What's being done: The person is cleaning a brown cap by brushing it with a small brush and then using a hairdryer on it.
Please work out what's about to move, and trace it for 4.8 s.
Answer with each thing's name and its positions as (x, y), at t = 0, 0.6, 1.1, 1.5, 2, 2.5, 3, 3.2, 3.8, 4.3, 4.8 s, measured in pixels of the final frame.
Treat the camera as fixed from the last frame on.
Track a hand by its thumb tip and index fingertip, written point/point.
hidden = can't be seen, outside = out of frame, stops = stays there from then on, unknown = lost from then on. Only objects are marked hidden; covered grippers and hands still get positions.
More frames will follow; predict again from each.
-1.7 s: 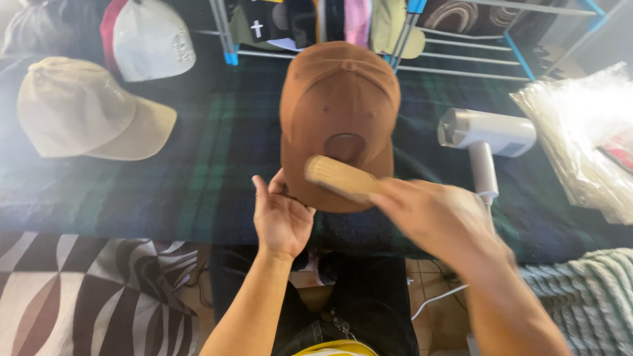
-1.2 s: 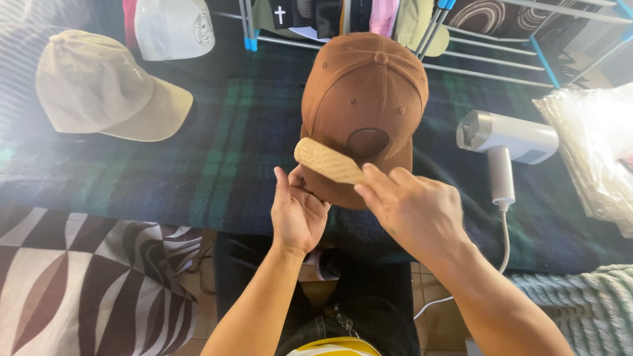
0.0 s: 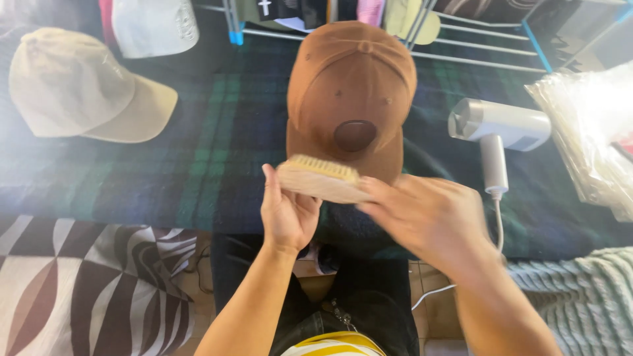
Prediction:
small wooden brush: (338, 185) (420, 182) (460, 147) (461, 135) (426, 162) (313, 156) (454, 164) (329, 178) (400, 175) (415, 178) (454, 158)
left hand: (265, 168)/(299, 157) (266, 169)/(300, 163) (268, 170)/(302, 165) (268, 170)/(301, 164) (267, 169)/(301, 161) (258, 168)/(297, 158) (261, 168)/(297, 159) (261, 164)/(295, 154) (259, 173)/(297, 163) (242, 180)/(295, 166) (258, 173)/(297, 162)
right hand: (367, 195)/(364, 183) (441, 203)/(445, 181) (481, 164)/(481, 149) (478, 151)/(478, 134) (450, 184)/(453, 164) (346, 181)/(339, 167) (478, 187)/(478, 176) (355, 188)/(354, 175) (432, 195)/(429, 184) (441, 193)/(439, 188) (469, 181)/(467, 173)

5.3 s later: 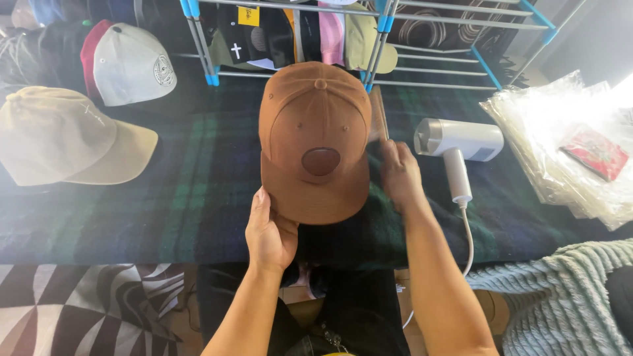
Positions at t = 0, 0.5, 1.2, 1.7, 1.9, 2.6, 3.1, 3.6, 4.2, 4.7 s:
small wooden brush: (381, 129) (400, 158) (383, 95) (398, 145) (387, 159) (381, 106) (240, 184) (190, 194) (223, 161) (192, 170)
left hand: (258, 191)/(272, 175) (257, 187)/(264, 176) (258, 188)/(263, 176) (258, 188)/(262, 177) (258, 188)/(264, 176) (259, 187)/(265, 176) (243, 189)/(268, 174) (264, 198)/(254, 179) (241, 165)/(246, 163) (210, 185)/(198, 159)
right hand: (389, 140)/(385, 150) (400, 178)/(390, 178) (398, 109)/(393, 108) (408, 160)/(406, 154) (386, 174)/(378, 168) (392, 137)/(392, 115) (311, 197)/(303, 176) (288, 238)/(276, 204) (378, 179)/(380, 174) (380, 179)/(383, 169)

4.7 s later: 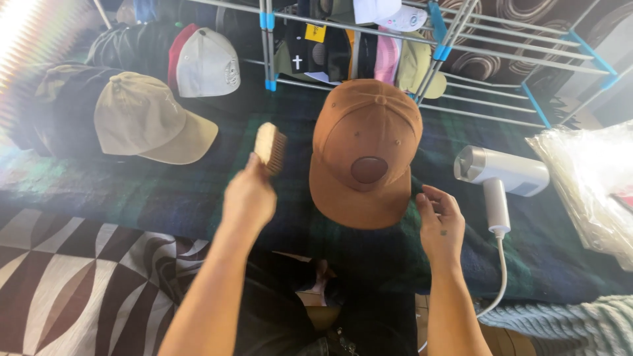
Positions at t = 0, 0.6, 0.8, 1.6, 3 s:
brown baseball cap: (366, 151) (360, 152) (365, 145) (400, 241) (369, 127)
left hand: (260, 180)/(253, 155) (296, 159)/(294, 159) (319, 163)/(316, 156) (403, 194)/(432, 165) (329, 104)/(330, 102)
right hand: (420, 197)/(424, 189) (403, 179)/(403, 169) (415, 171)/(410, 161) (462, 205)/(471, 152) (413, 111)/(404, 118)

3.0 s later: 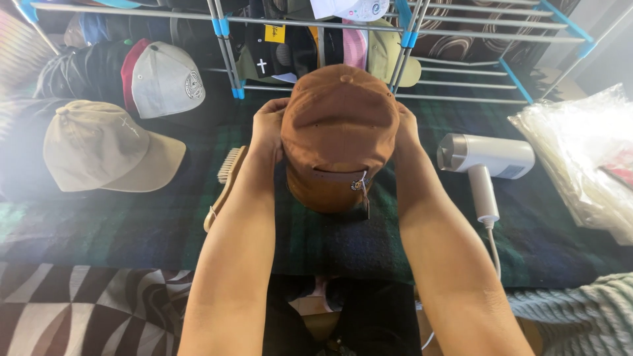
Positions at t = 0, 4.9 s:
right hand: (385, 101)/(377, 110) (456, 209)/(431, 204)

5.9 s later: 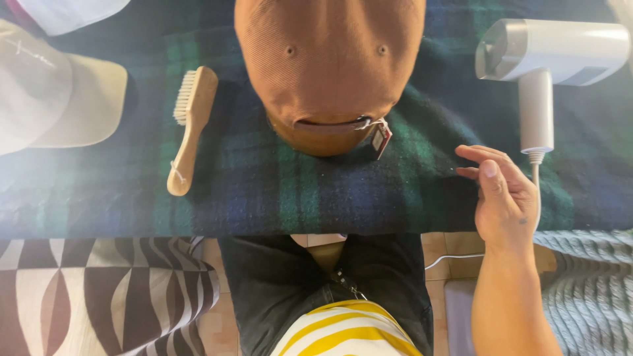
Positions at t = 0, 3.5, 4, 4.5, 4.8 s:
right hand: (489, 162)/(466, 153) outside (417, 355)/outside (422, 287)/(434, 300) (403, 296)/(406, 298)

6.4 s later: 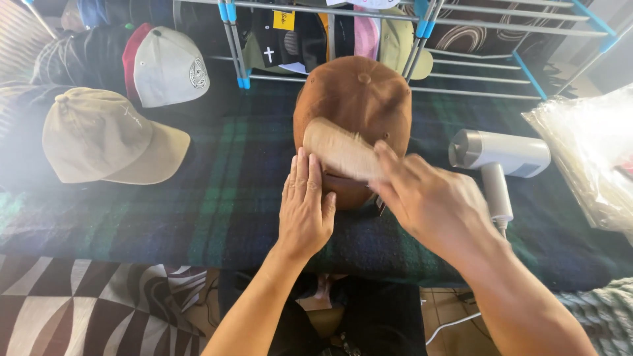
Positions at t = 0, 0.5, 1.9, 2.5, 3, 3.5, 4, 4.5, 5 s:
small wooden brush: (356, 158) (376, 147) (425, 107) (363, 128) (392, 176) (447, 146) (431, 126) (390, 188) (419, 113)
left hand: (333, 192)/(319, 162) (323, 190)/(310, 157) (295, 105)/(310, 104) (318, 144)/(291, 113) (313, 156)/(291, 127) (311, 158)/(291, 128) (311, 158)/(291, 129) stops
right hand: (382, 181)/(386, 141) (383, 185)/(391, 153) (432, 118)/(414, 135) (383, 159)/(389, 146) (402, 197)/(392, 203) (437, 171)/(435, 159) (445, 127)/(435, 126) (404, 203)/(395, 191) (424, 128)/(420, 127)

